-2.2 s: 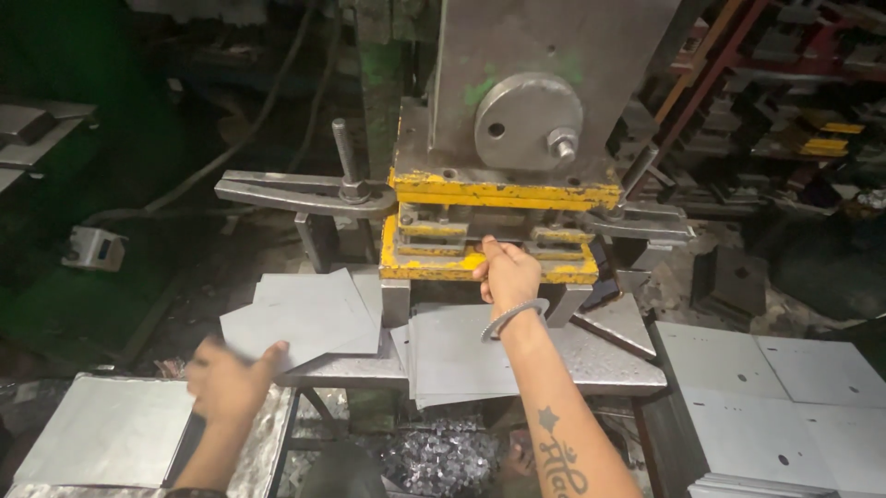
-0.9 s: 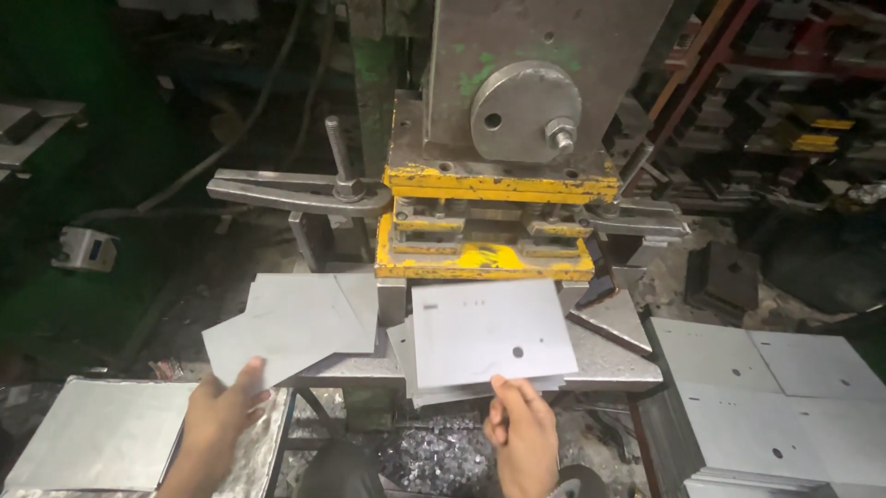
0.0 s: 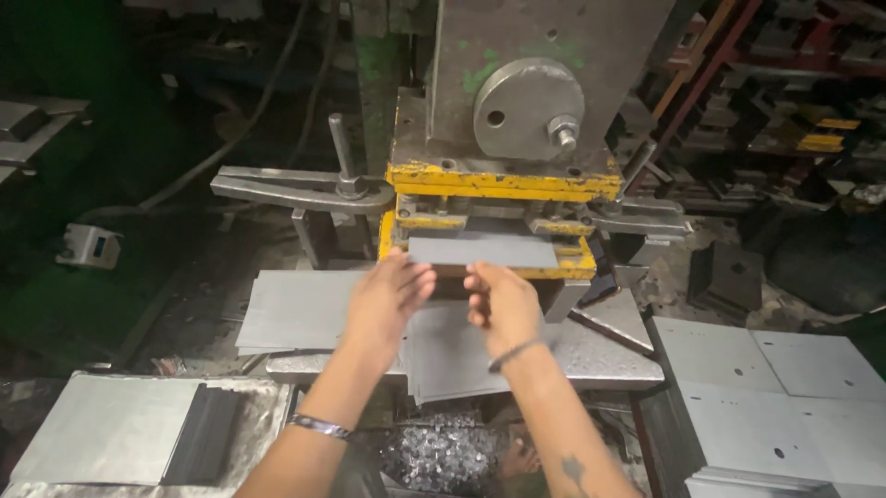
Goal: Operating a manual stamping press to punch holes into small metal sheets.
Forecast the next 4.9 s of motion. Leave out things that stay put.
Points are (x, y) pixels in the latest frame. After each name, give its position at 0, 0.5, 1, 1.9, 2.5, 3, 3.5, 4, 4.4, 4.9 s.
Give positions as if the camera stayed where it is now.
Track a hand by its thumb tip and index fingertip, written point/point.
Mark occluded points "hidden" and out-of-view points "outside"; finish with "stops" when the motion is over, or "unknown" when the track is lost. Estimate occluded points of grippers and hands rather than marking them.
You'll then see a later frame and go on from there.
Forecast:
grey metal sheet: (482, 252) (486, 237) (485, 241) (488, 237) (490, 273) (486, 345) (471, 347) stops
grey metal sheet: (302, 310) (302, 310) (289, 318) (289, 319) (279, 324) (279, 332) (388, 323) (482, 251) (488, 241) (484, 243)
left hand: (395, 255)/(412, 257) (315, 287)/(312, 283) (245, 334)/(215, 342) (247, 338)/(214, 356) (232, 343)/(217, 359) (211, 362)/(216, 376) (293, 326)/(316, 325) (401, 284)/(410, 277) (314, 304)/(319, 301) (273, 341)/(229, 355)
right hand: (482, 266)/(474, 270) (484, 233)/(480, 241) (486, 238)/(480, 244) (485, 229)/(484, 229) (498, 303)/(492, 322) (491, 386)/(480, 418) (458, 412)/(449, 400) (483, 259)/(477, 261) (488, 234)/(484, 241) (484, 234)/(474, 246)

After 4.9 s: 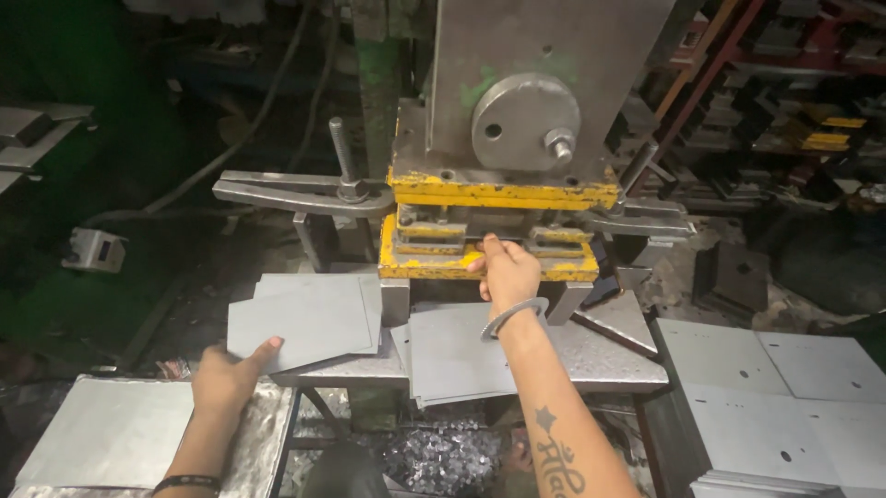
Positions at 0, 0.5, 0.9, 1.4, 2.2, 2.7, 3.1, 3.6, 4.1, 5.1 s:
grey metal sheet: (490, 245) (492, 246) (490, 242) (483, 348) (471, 354) (471, 354) (471, 354) (471, 354) (471, 354) hidden
grey metal sheet: (299, 328) (301, 327) (301, 325) (285, 319) (500, 247) (493, 245) (490, 244) (495, 243) (494, 272) (472, 361)
grey metal sheet: hidden hidden hidden hidden (306, 313) (316, 313) (297, 320) (300, 324) (289, 333) (493, 304)
left hand: (278, 342)/(236, 356) (283, 340)/(250, 358) (283, 342)/(250, 364) (212, 366)/(233, 361) (369, 291)/(375, 288) (287, 333)/(215, 328) (248, 341)/(224, 354) (246, 353)/(242, 372) (222, 358)/(229, 382) (401, 318)/(415, 319)
right hand: (490, 235)/(480, 247) (493, 231)/(493, 237) (495, 237)/(493, 245) (498, 395)/(487, 411) (487, 239)/(483, 239) (492, 237)/(487, 247) (490, 237)/(482, 247) (501, 236)/(498, 239) (509, 299)/(510, 317) (480, 369)/(464, 365)

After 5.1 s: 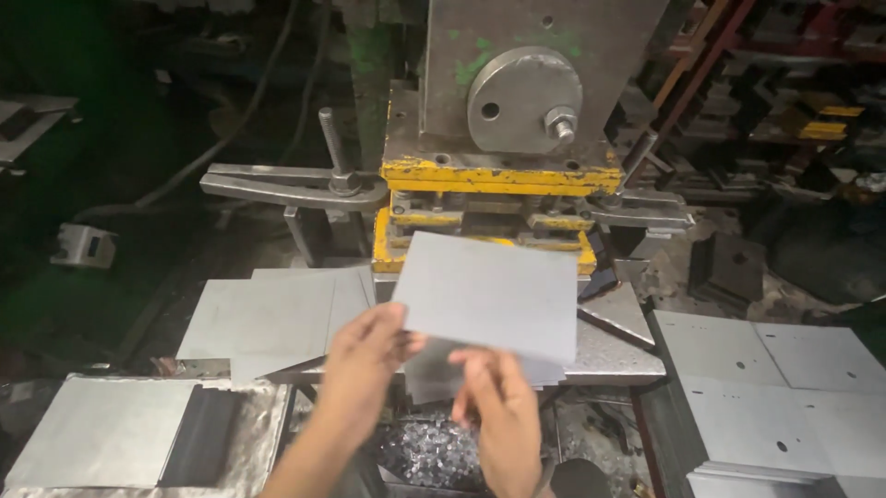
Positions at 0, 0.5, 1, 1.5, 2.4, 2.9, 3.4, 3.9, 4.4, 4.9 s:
grey metal sheet: (487, 296) (488, 240) (487, 237) (486, 242) (482, 340) (464, 347) stops
grey metal sheet: (257, 318) (257, 318) (274, 315) (264, 320) (252, 287) (481, 257) (484, 236) (486, 235) (484, 233) (491, 268)
grey metal sheet: hidden hidden hidden hidden hidden (292, 324) (292, 324) (292, 324) (302, 322) (268, 326)
left hand: (395, 311)/(408, 312) (362, 287)/(375, 282) (241, 310)/(222, 300) (212, 342)/(184, 359) (148, 313)/(166, 314) (404, 284)/(413, 280) (336, 292)/(348, 293) (229, 345)/(212, 341) (237, 368)/(245, 370) (203, 376)/(212, 380)
right hand: (474, 362)/(458, 358) (478, 233)/(476, 238) (491, 228)/(480, 240) (493, 229)/(487, 232) (496, 380)/(484, 392) (489, 288)/(478, 297) (489, 227)/(484, 239) (489, 228)/(482, 239) (489, 219)/(486, 226) (511, 312)/(513, 337)

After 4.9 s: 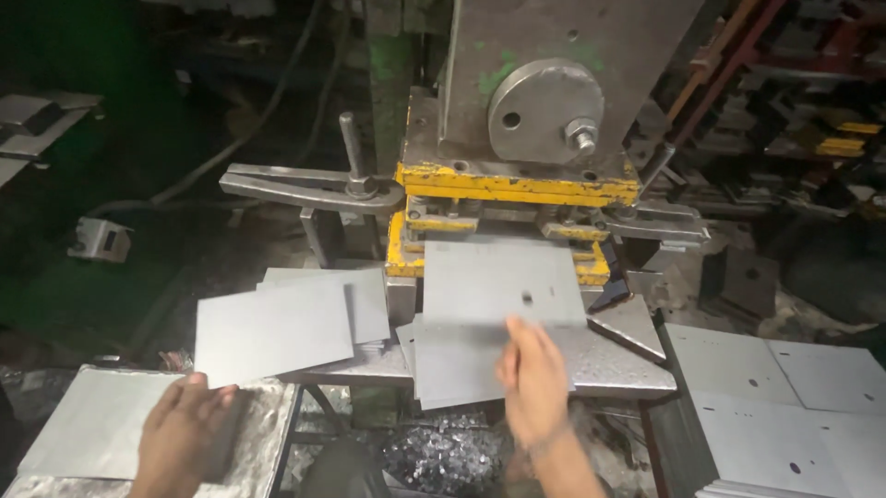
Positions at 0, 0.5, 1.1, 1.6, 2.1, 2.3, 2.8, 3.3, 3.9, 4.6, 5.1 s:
grey metal sheet: (501, 284) (470, 363) (470, 363) (470, 363) (470, 363) (470, 363) (470, 363) hidden hidden hidden hidden
grey metal sheet: (274, 332) (472, 308) (496, 248) (495, 246) (495, 244) (495, 246) (507, 307) (470, 359) stops
grey metal sheet: hidden (309, 319) (309, 319) (317, 315) (307, 323) (307, 326) (301, 318) (449, 368) (495, 247) stops
left hand: (207, 379)/(216, 383) (382, 324)/(398, 327) (369, 310)/(384, 307) (358, 388)/(336, 325) (364, 366)/(343, 318) (368, 363)/(363, 324) (340, 385)/(361, 332) (359, 288)/(365, 291) (411, 270)/(412, 265) (404, 357)/(356, 300) (406, 361)/(357, 301)
right hand: (517, 323)/(519, 349) (500, 380)/(488, 380) (490, 243)/(486, 243) (497, 237)/(491, 248) (497, 238)/(488, 247) (500, 236)/(494, 242) (517, 394)/(501, 363) (478, 410)/(481, 391) (486, 250)/(481, 253) (492, 236)/(486, 252) (504, 233)/(502, 239)

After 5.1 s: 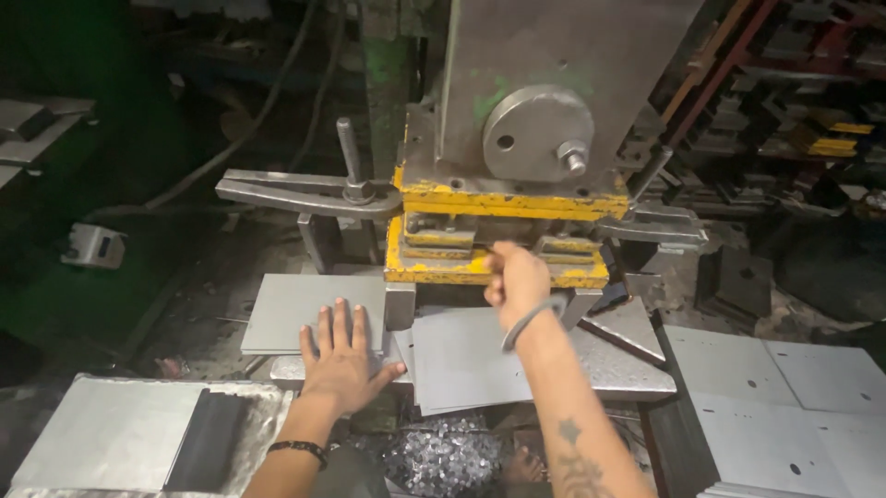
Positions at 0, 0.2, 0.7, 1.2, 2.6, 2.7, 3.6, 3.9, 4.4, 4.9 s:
grey metal sheet: (496, 249) (494, 247) (490, 315) (497, 372) (487, 421) stops
grey metal sheet: (313, 311) (313, 311) (313, 311) (313, 311) (295, 301) (298, 327) (524, 310) (500, 258) (503, 248) (505, 252)
left hand: (403, 367)/(353, 306) (404, 364)/(353, 304) (400, 362)/(348, 300) (401, 360)/(352, 297) (346, 301)/(324, 301) (383, 372)/(353, 322) (432, 296)/(438, 296) (407, 269)/(409, 264) (397, 348)/(354, 305) (407, 369)/(358, 304)
right hand: (501, 238)/(498, 244) (494, 237)/(492, 245) (507, 355)/(506, 374) (511, 370)/(504, 390) (499, 445)/(496, 455) (494, 444)/(494, 452) (518, 340)/(498, 338) (494, 249)/(485, 255) (502, 226)/(491, 234) (508, 228)/(495, 239)

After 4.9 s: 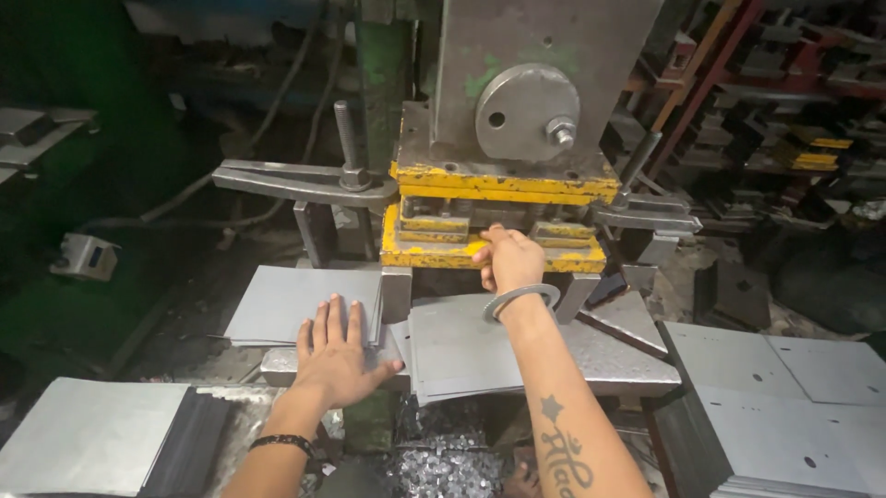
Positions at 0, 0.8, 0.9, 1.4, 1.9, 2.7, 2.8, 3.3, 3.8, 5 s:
grey metal sheet: (491, 234) (495, 264) (499, 299) (492, 367) (452, 368) stops
grey metal sheet: (302, 304) (302, 304) (302, 304) (293, 329) (295, 318) (502, 299) (505, 278) (491, 237) stops
left hand: (399, 365)/(351, 302) (401, 369)/(351, 304) (400, 370)/(350, 303) (351, 380)/(341, 337) (376, 358)/(339, 315) (420, 290)/(423, 291) (430, 285)/(431, 283) (363, 274)/(373, 271) (398, 353)/(347, 278) (397, 368)/(342, 303)
right hand: (497, 224)/(485, 236) (515, 279)/(521, 294) (518, 333)/(523, 349) (509, 398)/(503, 430) (500, 426)/(495, 458) (480, 362)/(462, 351) (496, 319)/(476, 324) (477, 231)/(475, 234) (480, 229)/(480, 243) (496, 225)/(497, 235)

